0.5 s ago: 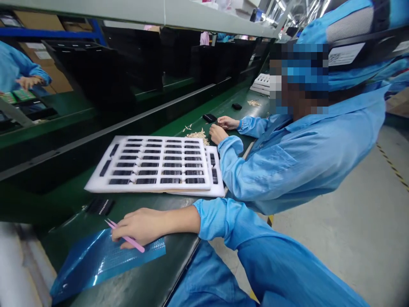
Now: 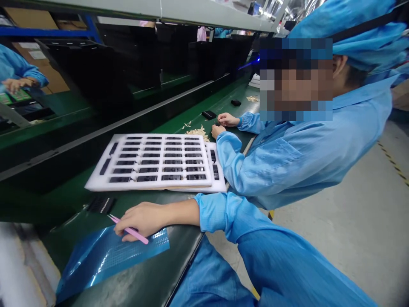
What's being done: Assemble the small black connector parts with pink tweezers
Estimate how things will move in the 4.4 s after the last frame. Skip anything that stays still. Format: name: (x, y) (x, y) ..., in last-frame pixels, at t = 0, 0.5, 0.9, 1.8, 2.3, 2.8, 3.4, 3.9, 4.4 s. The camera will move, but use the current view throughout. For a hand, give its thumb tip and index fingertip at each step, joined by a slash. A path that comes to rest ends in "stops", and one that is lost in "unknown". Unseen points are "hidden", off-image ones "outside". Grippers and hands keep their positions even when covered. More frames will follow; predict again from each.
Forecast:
pink tweezers: (130, 230) (127, 237) (101, 263) (131, 231) (126, 235) (127, 228) (127, 230) (129, 216) (135, 201)
blue film sheet with small adhesive pads: (112, 258) (111, 267) (100, 300) (135, 294) (143, 265) (143, 262) (142, 263) (146, 259) (138, 273)
small flat black connector part: hidden outside (85, 245) (116, 225) stops
right hand: (121, 241)/(122, 238) (115, 248)/(117, 244) (81, 271)/(91, 275) (119, 248)/(127, 239) (116, 252)/(119, 243) (118, 248)/(115, 240) (118, 251)/(111, 248) (118, 231)/(118, 229) (120, 213)/(123, 212)

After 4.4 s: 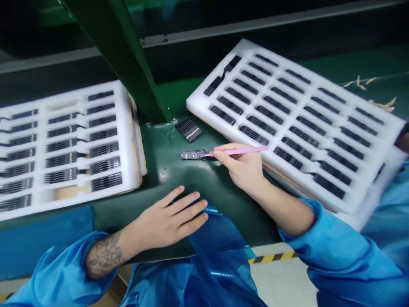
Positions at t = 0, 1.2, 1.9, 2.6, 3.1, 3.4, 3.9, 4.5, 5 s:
pink tweezers: (238, 151) (234, 152) (233, 153) (234, 153) (214, 171) (216, 161) (214, 184) (214, 180) (211, 187)
blue film sheet with small adhesive pads: (219, 242) (219, 242) (219, 242) (219, 242) (219, 242) (219, 242) (200, 215) (193, 224) (196, 221)
small flat black connector part: (194, 155) (194, 163) (195, 163) (196, 162) (194, 165) (199, 154) stops
left hand: (192, 222)/(206, 216) (194, 169)/(192, 167) (194, 170)/(192, 168) (193, 170)/(199, 162) (193, 170)/(194, 159) (184, 182)/(183, 169) (183, 198)/(181, 187) (186, 203)/(185, 192) (185, 199)/(184, 194)
right hand: (213, 151)/(213, 151) (210, 154)/(211, 156) (208, 155)/(209, 156) (208, 153)/(212, 156) (200, 173)/(199, 172) (205, 163)/(204, 157) (196, 192)/(194, 189) (197, 190)/(197, 186) (196, 196)/(191, 195)

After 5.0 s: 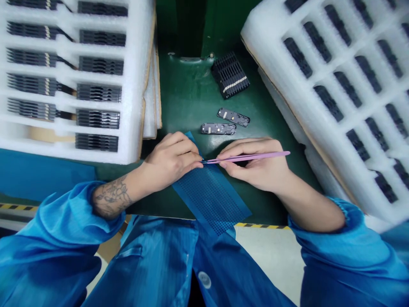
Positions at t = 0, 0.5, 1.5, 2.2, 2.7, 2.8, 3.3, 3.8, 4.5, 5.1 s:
pink tweezers: (247, 158) (247, 158) (247, 157) (260, 149) (286, 127) (288, 124) (285, 124) (286, 123) (282, 125) (283, 127)
left hand: (203, 165)/(201, 159) (203, 165)/(202, 159) (203, 166)/(202, 160) (202, 165)/(201, 158) (213, 136)/(222, 128) (211, 135)/(222, 129) stops
right hand: (220, 164)/(217, 162) (219, 164)/(216, 164) (219, 164)/(217, 163) (229, 153)/(229, 152) (251, 124)/(252, 125) (252, 124)/(253, 123) (252, 125)/(250, 123) (253, 122)/(250, 121) (250, 125)/(248, 122) (252, 126)/(248, 123)

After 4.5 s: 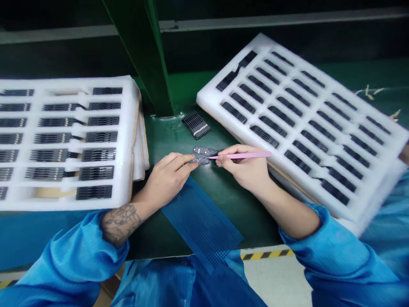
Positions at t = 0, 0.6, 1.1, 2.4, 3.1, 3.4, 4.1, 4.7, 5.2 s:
left hand: (192, 170)/(197, 164) (191, 169)/(196, 165) (190, 171)/(203, 158) (191, 169)/(198, 162) stops

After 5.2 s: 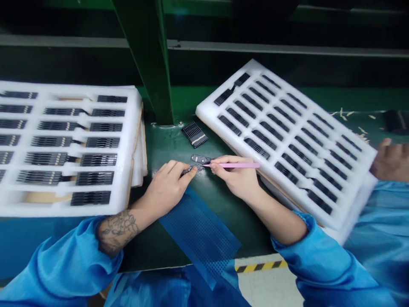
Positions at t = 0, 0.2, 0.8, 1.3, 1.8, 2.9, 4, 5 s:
pink tweezers: (232, 165) (231, 166) (231, 165) (232, 165) (231, 166) (227, 172) (215, 186) (226, 184)
blue film sheet with small adhesive pads: (200, 235) (200, 235) (200, 235) (200, 235) (200, 235) (200, 235) (200, 231) (206, 223)
small flat black connector part: (191, 170) (191, 170) (192, 170) (192, 169) (191, 170) (202, 159) (206, 162) (206, 162)
left hand: (189, 178)/(195, 170) (189, 178)/(195, 169) (189, 178)/(195, 170) (188, 178)/(195, 169) (188, 178)/(199, 167) (190, 180)/(194, 178) (183, 198)/(182, 187) (182, 202)/(186, 193)
right hand: (210, 166)/(209, 164) (210, 165)/(210, 165) (210, 165)/(210, 165) (211, 165)/(210, 165) (212, 165)/(212, 164) (216, 168)/(214, 172) (201, 190)/(203, 187) (200, 197)/(198, 187)

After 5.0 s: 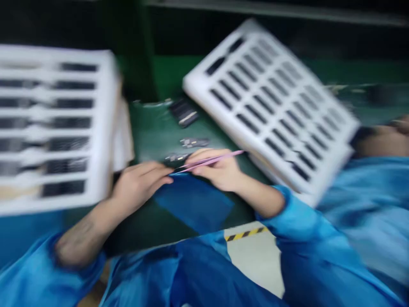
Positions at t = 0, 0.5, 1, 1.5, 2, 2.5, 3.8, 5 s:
pink tweezers: (210, 161) (208, 156) (208, 157) (204, 164) (203, 161) (221, 142) (217, 146) (197, 167)
blue film sheet with small adhesive pads: (194, 201) (199, 200) (203, 199) (203, 205) (200, 203) (204, 203) (197, 199) (197, 199)
right hand: (184, 176)/(182, 167) (195, 177)/(198, 163) (189, 171)/(189, 164) (180, 176)/(182, 171) (180, 173)/(182, 171) (195, 147)/(199, 148) (193, 152)/(195, 152) (186, 167)/(184, 166)

